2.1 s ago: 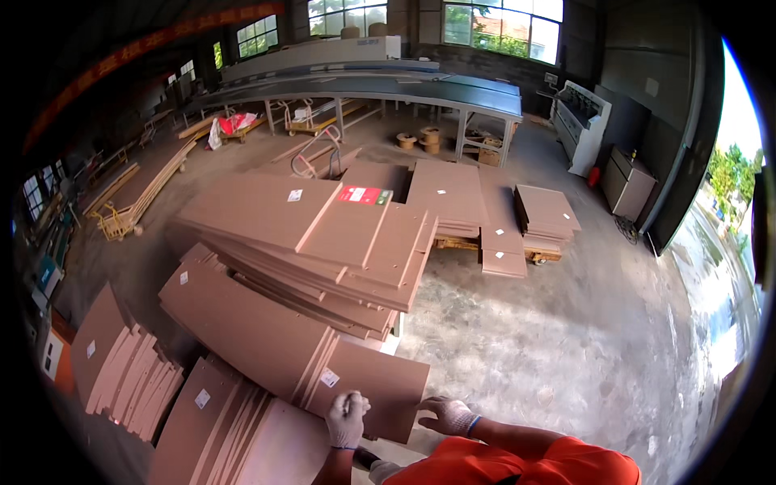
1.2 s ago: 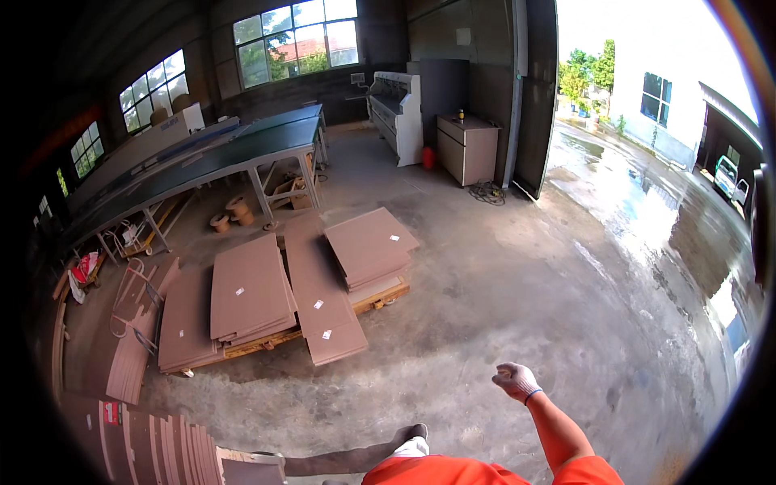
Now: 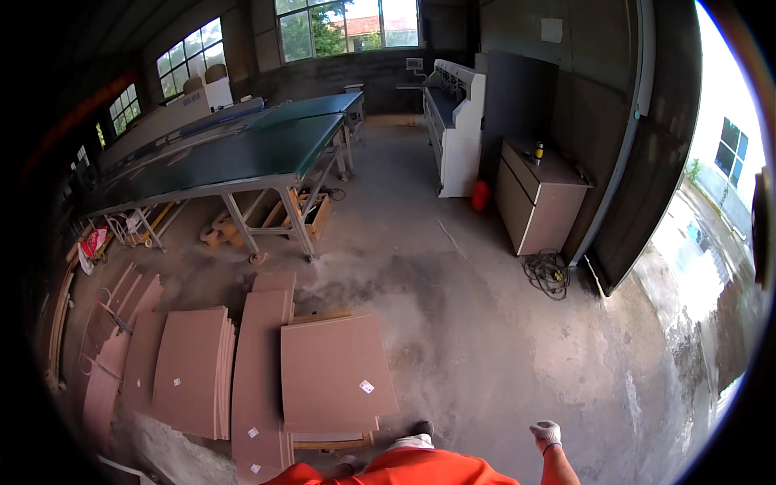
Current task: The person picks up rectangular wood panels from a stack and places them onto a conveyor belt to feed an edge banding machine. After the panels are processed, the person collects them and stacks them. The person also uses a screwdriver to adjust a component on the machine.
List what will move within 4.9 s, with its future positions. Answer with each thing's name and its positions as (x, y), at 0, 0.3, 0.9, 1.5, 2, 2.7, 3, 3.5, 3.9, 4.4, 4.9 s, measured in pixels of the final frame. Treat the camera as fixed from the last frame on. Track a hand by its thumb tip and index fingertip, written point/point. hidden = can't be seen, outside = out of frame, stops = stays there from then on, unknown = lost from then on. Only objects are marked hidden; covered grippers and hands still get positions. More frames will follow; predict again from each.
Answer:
brown wood panel with white label: hidden hidden hidden (292, 93) (292, 93) (292, 93) (292, 93) (292, 93) (292, 93) (292, 93) (270, 115)
left hand: (366, 461)/(361, 464) (398, 361)/(395, 366) (489, 140)/(503, 139) (442, 110)/(449, 109) (392, 106)/(394, 105) (304, 135)/(304, 136) (293, 140)/(293, 141) (277, 141)/(276, 143) (276, 136)/(275, 137) (270, 135)/(269, 137) (257, 137)/(257, 141)
right hand: (533, 428)/(537, 430) (508, 416)/(511, 417) (494, 195)/(496, 194) (437, 147)/(439, 150) (381, 119)/(380, 122) (388, 126)/(390, 128) (364, 120)/(365, 122) (348, 115)/(349, 116) (337, 114)/(341, 112) stops

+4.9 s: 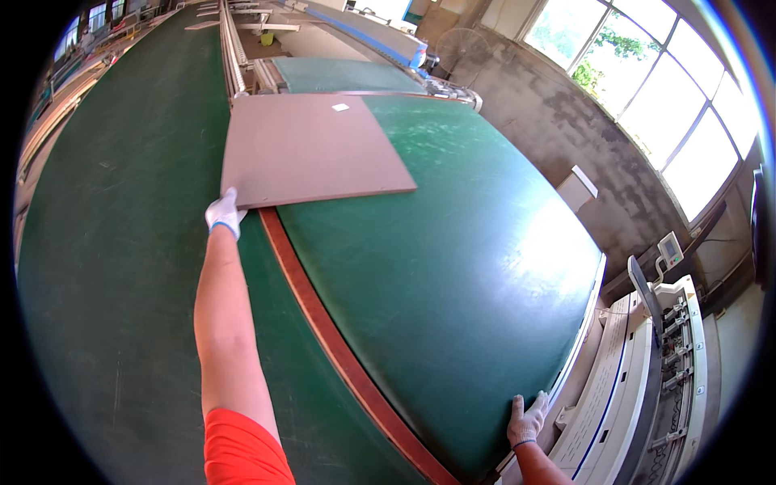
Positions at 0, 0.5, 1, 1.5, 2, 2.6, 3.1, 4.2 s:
brown wood panel with white label: (310, 147) (295, 244) hidden hidden hidden hidden hidden hidden
left hand: (229, 187)/(230, 192) (273, 348)/(267, 343) unknown
right hand: (519, 397)/(543, 393) (502, 400)/(528, 388) outside/(373, 482) unknown

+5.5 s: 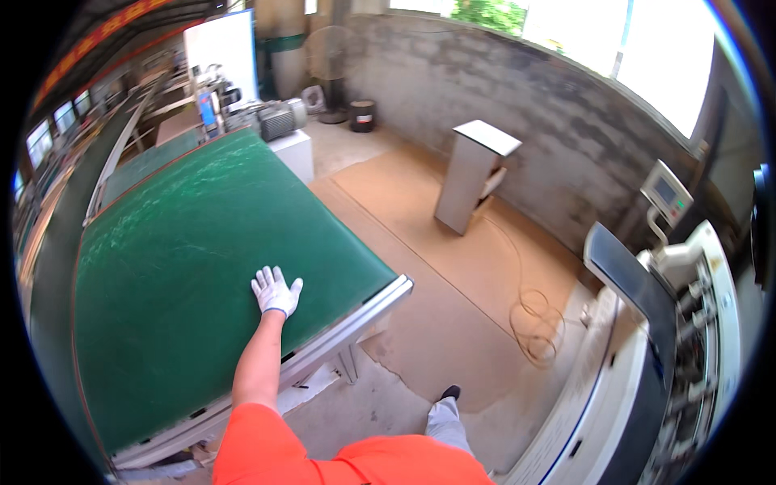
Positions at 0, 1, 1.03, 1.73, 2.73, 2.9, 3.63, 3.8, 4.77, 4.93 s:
brown wood panel with white label: (179, 125) (179, 125) (179, 125) (179, 125) (235, 121) (251, 112) (272, 102) (286, 119) (390, 107) (405, 93)
left hand: (296, 281)/(272, 268) (270, 203)/(253, 209) (267, 202)/(251, 208) (187, 176)/(176, 182) (237, 192)/(240, 196) (272, 183)/(275, 187) (299, 129)/(294, 132) (317, 147)/(312, 154) (376, 119)/(379, 125) (384, 111)/(389, 118)
right hand: outside (426, 193)/(429, 194) (425, 186)/(429, 187) (270, 142)/(266, 141) (277, 138)/(278, 142) (287, 130)/(286, 136) (279, 133)/(270, 138) (281, 144)/(277, 148) (349, 150)/(347, 153) (380, 140)/(378, 145)

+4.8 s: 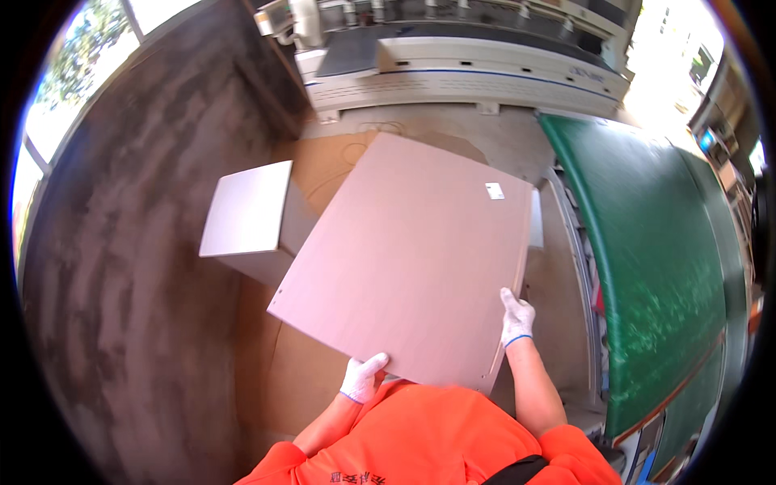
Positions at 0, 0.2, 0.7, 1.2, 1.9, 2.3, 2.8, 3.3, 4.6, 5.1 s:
brown wood panel with white label: (410, 258) (318, 267) (248, 247) (246, 213) hidden hidden hidden hidden hidden hidden
left hand: (383, 355)/(384, 344) (341, 367)/(339, 351) (244, 315)/(247, 310) (265, 278)/(267, 280) (585, 348)/(592, 335) (619, 336)/(627, 319) (639, 327)/(647, 315) (641, 325)/(647, 315) (645, 345)/(651, 345) (644, 348)/(650, 348)
right hand: (503, 290)/(502, 296) (439, 273)/(442, 277) (332, 270)/(338, 273) (491, 409)/(491, 417) (512, 445)/(510, 446) (555, 438)/(551, 440) (611, 429)/(618, 442) (610, 432)/(610, 441) stops

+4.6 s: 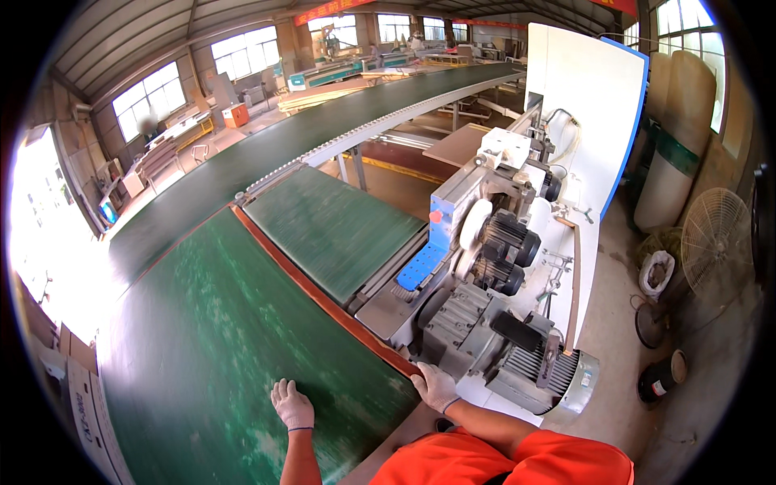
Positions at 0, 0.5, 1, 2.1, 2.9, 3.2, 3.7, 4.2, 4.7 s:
brown wood panel with two yellow strips: (462, 145) (462, 145) (462, 145) (462, 145) (375, 252) (341, 268) (241, 336) (318, 390) (412, 484)
left hand: (298, 394)/(292, 384) (301, 395)/(296, 385) (301, 395)/(295, 387) (303, 399)/(296, 391) (312, 414)/(302, 406) (318, 419)/(308, 411) (374, 451)/(373, 444) (372, 463)/(381, 457) (362, 455)/(370, 440)

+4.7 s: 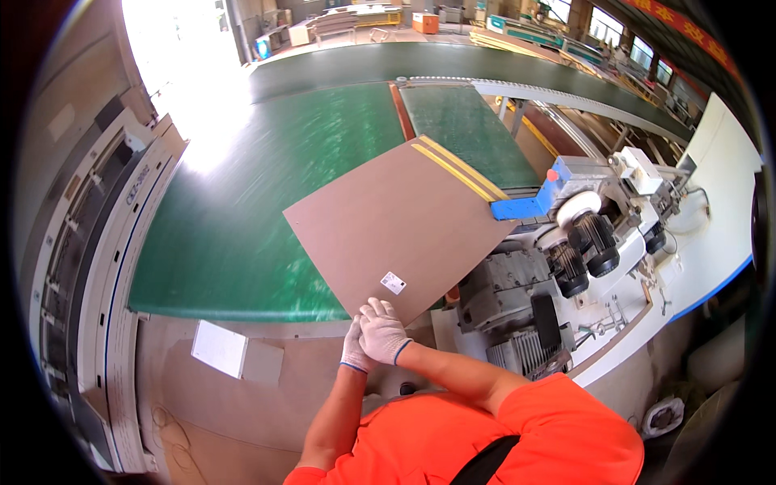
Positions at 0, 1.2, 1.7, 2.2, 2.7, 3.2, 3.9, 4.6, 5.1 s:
brown wood panel with two yellow strips: (398, 228) outside hidden hidden hidden hidden hidden hidden hidden
left hand: (353, 319)/(370, 311) outside outside unknown
right hand: (365, 335)/(364, 318) (254, 454)/(256, 450) outside outside outside (329, 466)/(330, 462) (346, 459)/(357, 457) (351, 441)/(361, 432) (396, 336)/(399, 326)

